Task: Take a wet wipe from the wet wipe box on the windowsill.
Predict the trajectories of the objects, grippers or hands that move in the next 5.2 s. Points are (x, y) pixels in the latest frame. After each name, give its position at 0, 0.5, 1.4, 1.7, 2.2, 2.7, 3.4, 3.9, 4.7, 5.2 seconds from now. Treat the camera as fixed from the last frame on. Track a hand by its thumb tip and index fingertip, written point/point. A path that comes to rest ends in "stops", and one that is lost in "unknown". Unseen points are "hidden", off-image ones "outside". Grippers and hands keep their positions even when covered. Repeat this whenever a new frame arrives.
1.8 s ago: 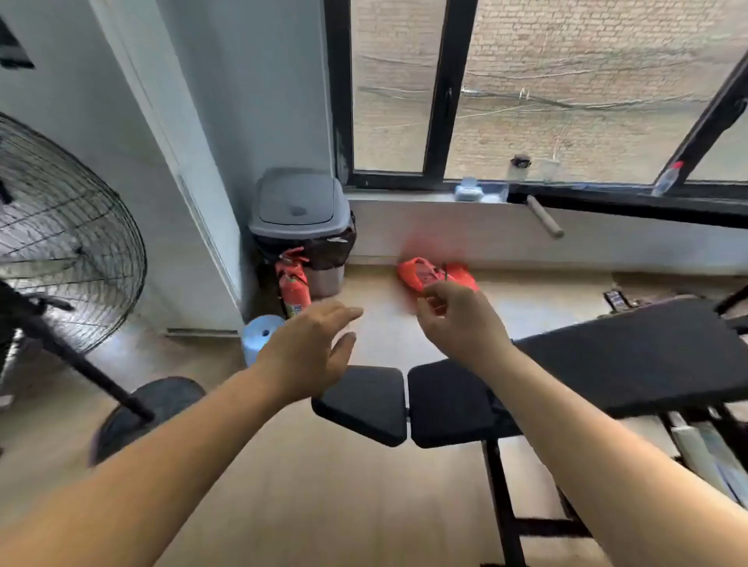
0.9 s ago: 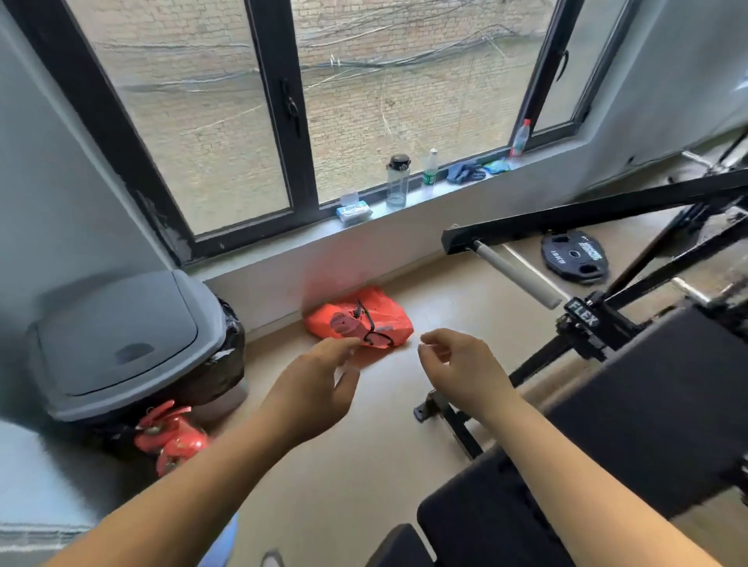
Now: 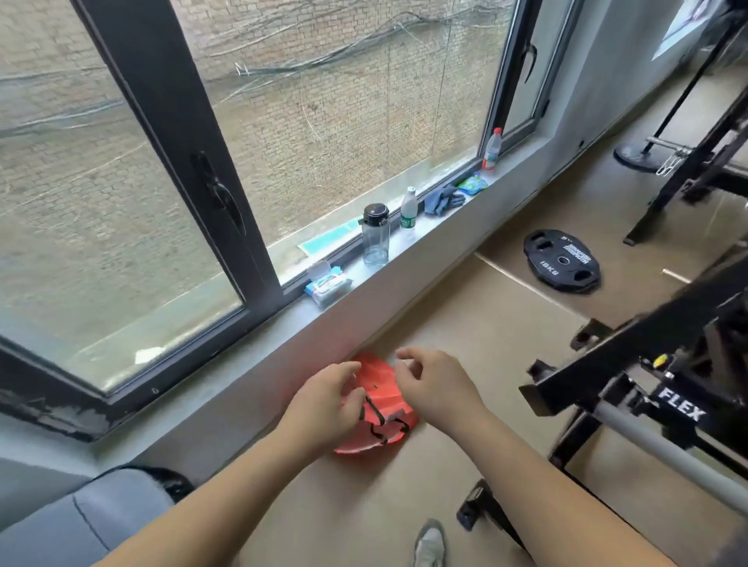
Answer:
left hand: (357, 391)/(359, 364) (320, 288)/(317, 285) (335, 285)/(336, 277) (333, 280)/(332, 281) (329, 282)/(332, 280) (322, 280)/(322, 285) (327, 285)/(324, 282) (327, 286)/(326, 283) (319, 277)/(321, 280) (332, 279)/(328, 276)
right hand: (398, 364)/(391, 356) (355, 265)/(352, 263) (335, 290)/(339, 275) (339, 280)/(336, 276) (335, 282)/(334, 271) stops

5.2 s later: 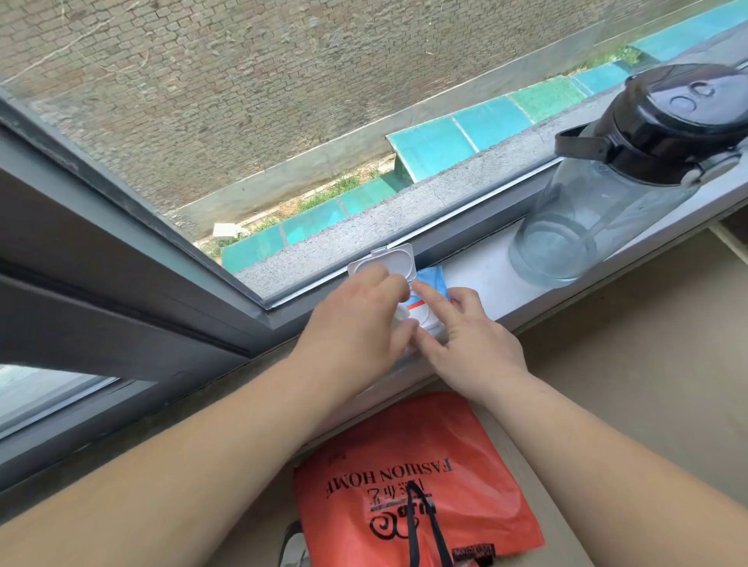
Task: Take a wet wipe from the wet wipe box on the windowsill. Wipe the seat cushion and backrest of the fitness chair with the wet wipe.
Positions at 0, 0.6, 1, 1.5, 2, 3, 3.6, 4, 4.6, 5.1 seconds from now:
white wet wipe: (393, 320) (394, 323) (375, 307) (366, 323) (338, 272) hidden hidden hidden hidden hidden
left hand: (412, 315)/(400, 302) (385, 308)/(381, 316) (337, 277)/(340, 284) (340, 320)/(348, 324) (308, 238)/(326, 253) unknown

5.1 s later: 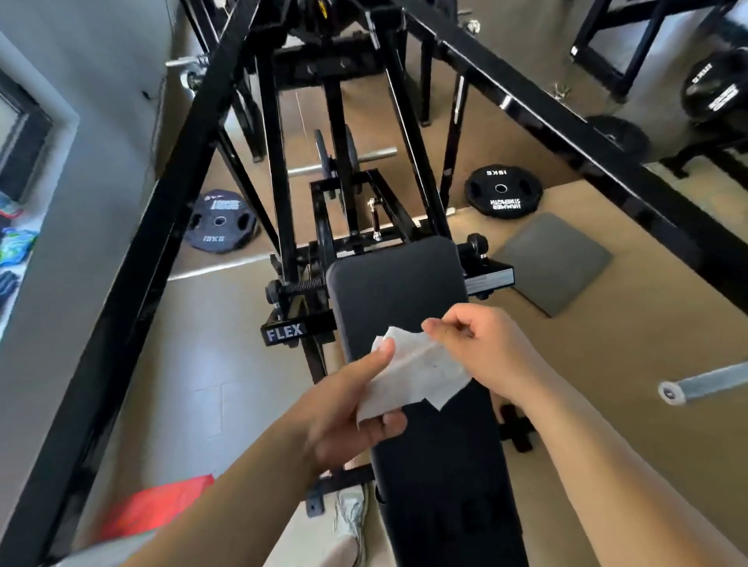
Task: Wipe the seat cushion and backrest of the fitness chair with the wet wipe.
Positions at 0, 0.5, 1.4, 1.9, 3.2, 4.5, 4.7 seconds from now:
white wet wipe: (411, 372) (301, 207) (355, 301) (373, 290) (383, 272) (406, 296) (425, 373)
left hand: (400, 345)/(418, 362) (302, 219)/(313, 209) (378, 328)/(366, 293) (385, 317)/(385, 285) (394, 290)/(388, 255) (424, 319)/(417, 281) (425, 397)/(441, 361)
right hand: (424, 320)/(443, 346) (396, 246)/(404, 244) (406, 236)/(410, 247) (408, 234)/(411, 247) (454, 267)/(455, 267) (456, 362)/(476, 334) (455, 362)/(475, 334)

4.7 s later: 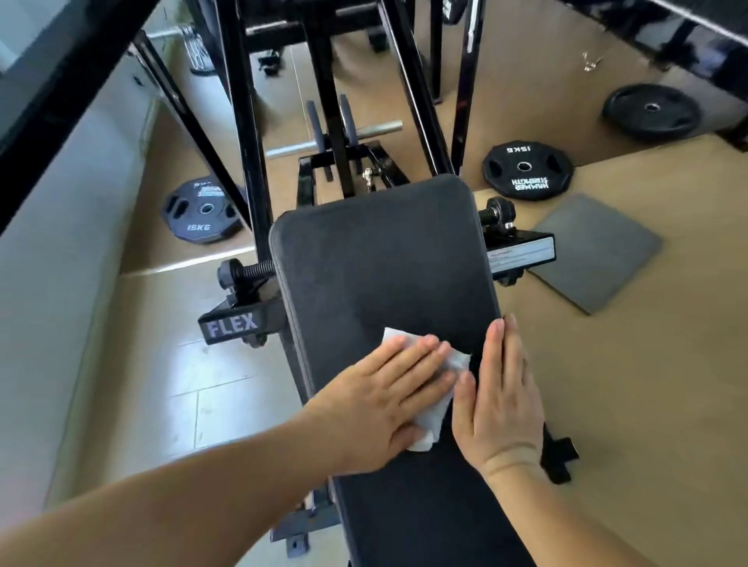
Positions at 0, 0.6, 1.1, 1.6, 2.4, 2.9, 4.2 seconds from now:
white wet wipe: (423, 383) (375, 342) (349, 357) (353, 378) (304, 224) (332, 364) (397, 516)
left hand: (423, 422)/(449, 365) (386, 371)/(386, 307) (380, 382)/(350, 323) (377, 399)/(333, 351) (318, 227)/(268, 200) (353, 377)/(301, 346) (420, 540)/(396, 478)
right hand: (471, 368)/(502, 324) (470, 365)/(503, 324) (466, 366)/(501, 323) (457, 368)/(495, 319) (453, 371)/(497, 322) (462, 371)/(495, 327) (472, 373)/(497, 326)

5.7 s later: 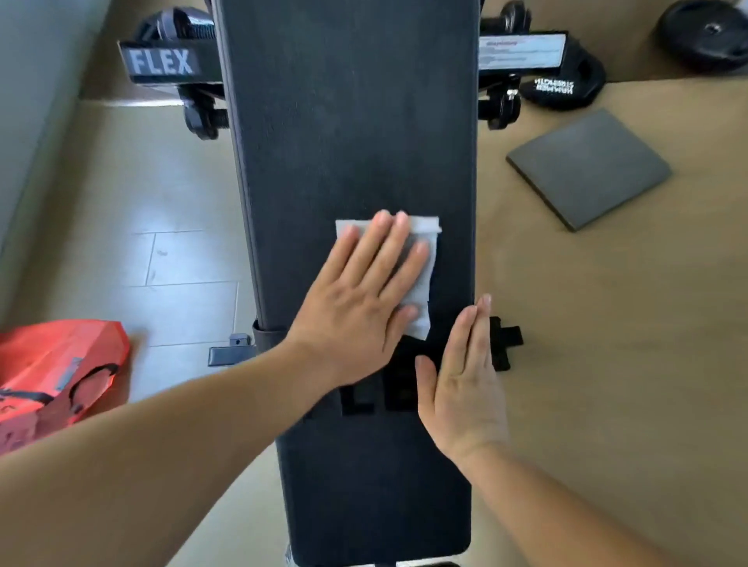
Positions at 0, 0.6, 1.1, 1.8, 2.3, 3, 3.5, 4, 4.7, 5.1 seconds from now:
white wet wipe: (392, 271) (413, 273) (421, 412) (287, 363) (300, 361) (296, 397) (331, 433) (329, 409) (312, 455) (355, 492)
left hand: (411, 301)/(412, 236) (412, 305)/(432, 259) (414, 451)/(439, 406) (309, 397)/(286, 345) (335, 402)/(304, 351) (314, 425)/(317, 393) (336, 439)/(330, 421) (347, 430)/(330, 377) (326, 470)/(309, 423) (365, 515)/(361, 464)
right hand: (425, 352)/(476, 307) (425, 359)/(475, 311) (483, 391)/(501, 340) (383, 344)/(403, 287) (379, 347)/(399, 289) (400, 410)/(398, 377) (399, 405)/(399, 376) (402, 406)/(407, 364) (396, 410)/(405, 364) (398, 428)/(409, 371)

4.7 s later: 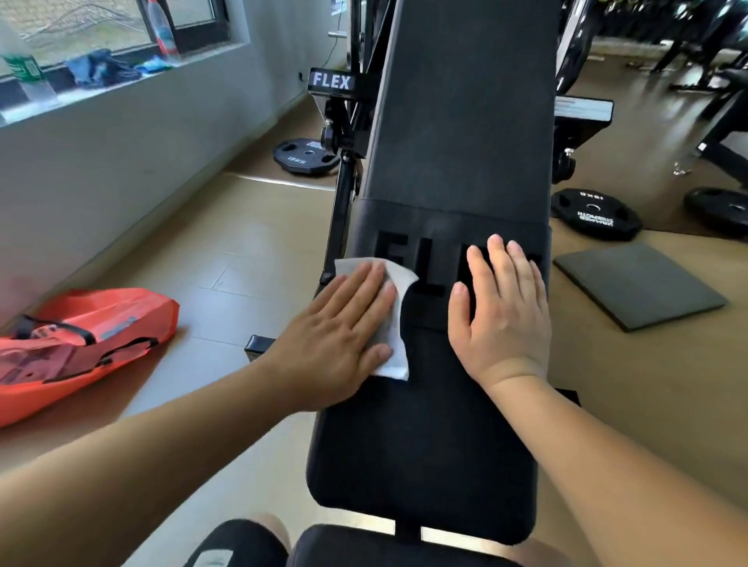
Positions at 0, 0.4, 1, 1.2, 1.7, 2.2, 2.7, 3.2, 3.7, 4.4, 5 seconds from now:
white wet wipe: (375, 316) (407, 376) (509, 424) (500, 394) (393, 370) (388, 428) (361, 375) outside outside outside outside
left hand: (384, 338)/(382, 279) (412, 410)/(421, 342) (521, 462)/(529, 387) (501, 423)/(512, 354) (406, 402)/(395, 337) (386, 463)/(391, 394) (350, 404)/(364, 352) outside outside outside outside
right hand: (468, 284)/(480, 250) (470, 292)/(484, 251) (548, 379)/(546, 340) (561, 382)/(550, 343) (543, 400)/(530, 363) (460, 380)/(457, 348) (462, 381)/(455, 350) (416, 535)/(403, 499) (429, 508)/(416, 468) (430, 503)/(413, 466) (454, 518)/(436, 477)

